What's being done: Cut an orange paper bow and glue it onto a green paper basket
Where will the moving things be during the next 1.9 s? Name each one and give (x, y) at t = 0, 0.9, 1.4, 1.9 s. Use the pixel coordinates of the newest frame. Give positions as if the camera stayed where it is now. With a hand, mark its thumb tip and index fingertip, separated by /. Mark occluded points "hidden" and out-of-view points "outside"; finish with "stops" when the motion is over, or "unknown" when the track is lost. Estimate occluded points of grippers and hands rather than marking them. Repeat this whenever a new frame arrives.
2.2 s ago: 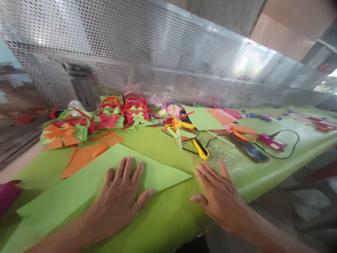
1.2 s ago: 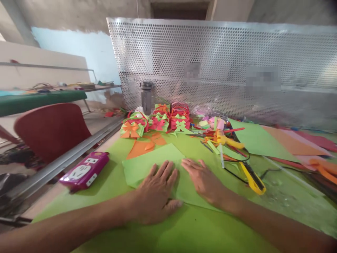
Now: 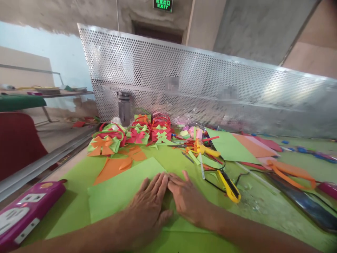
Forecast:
left hand: (172, 209)/(170, 178) (162, 219)/(162, 181) (160, 232)/(164, 188) (156, 211)/(166, 190)

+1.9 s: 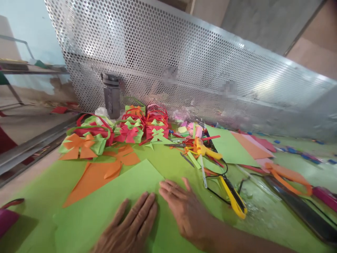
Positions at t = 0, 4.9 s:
light green paper sheet: (124, 204) (135, 223)
right hand: (172, 214)/(156, 191) (153, 197)/(157, 175)

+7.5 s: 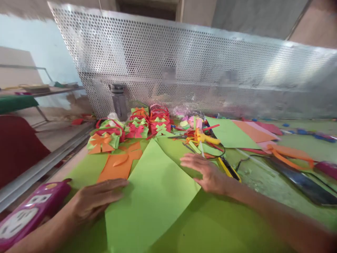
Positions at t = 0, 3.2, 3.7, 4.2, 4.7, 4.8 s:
light green paper sheet: (150, 193) (152, 175) (152, 178) (152, 177) (161, 175) (161, 175)
right hand: (193, 176)/(179, 165) (184, 173)/(182, 162) (185, 176)/(183, 161) stops

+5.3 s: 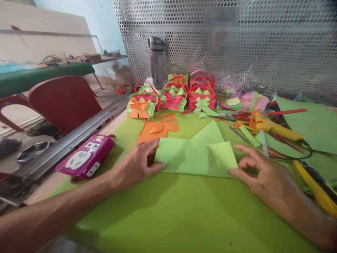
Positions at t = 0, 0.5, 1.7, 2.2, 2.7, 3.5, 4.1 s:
left hand: (163, 163)/(158, 160) (159, 159)/(189, 160) (160, 169)/(194, 172) (140, 162)/(174, 170) (117, 170)/(146, 171) (187, 224)/(194, 181) (181, 212)/(194, 178)
right hand: (232, 165)/(232, 148) (239, 166)/(229, 146) (227, 179)/(202, 170) (263, 186)/(232, 172) (273, 189)/(238, 173) (229, 189)/(203, 176) (282, 193)/(241, 177)

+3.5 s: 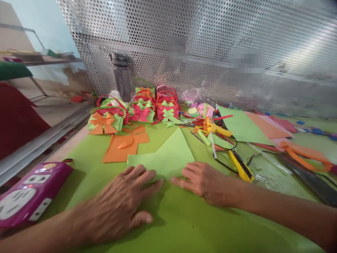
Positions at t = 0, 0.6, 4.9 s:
light green paper sheet: (166, 160) (168, 160) (156, 157)
yellow and black utility knife: (241, 166) (241, 166) (280, 148)
left hand: (159, 228)/(165, 187) (154, 221)/(164, 184) (153, 194)/(164, 179)
right hand: (192, 185)/(172, 181) (224, 177)/(200, 173) (295, 157)/(282, 146)

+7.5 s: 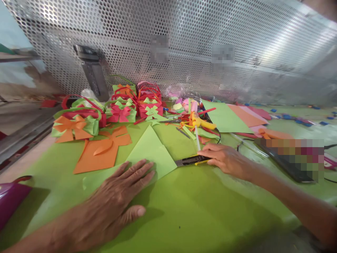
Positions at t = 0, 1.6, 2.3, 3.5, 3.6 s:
yellow and black utility knife: (197, 160) hidden (195, 165) (189, 172) (188, 172)

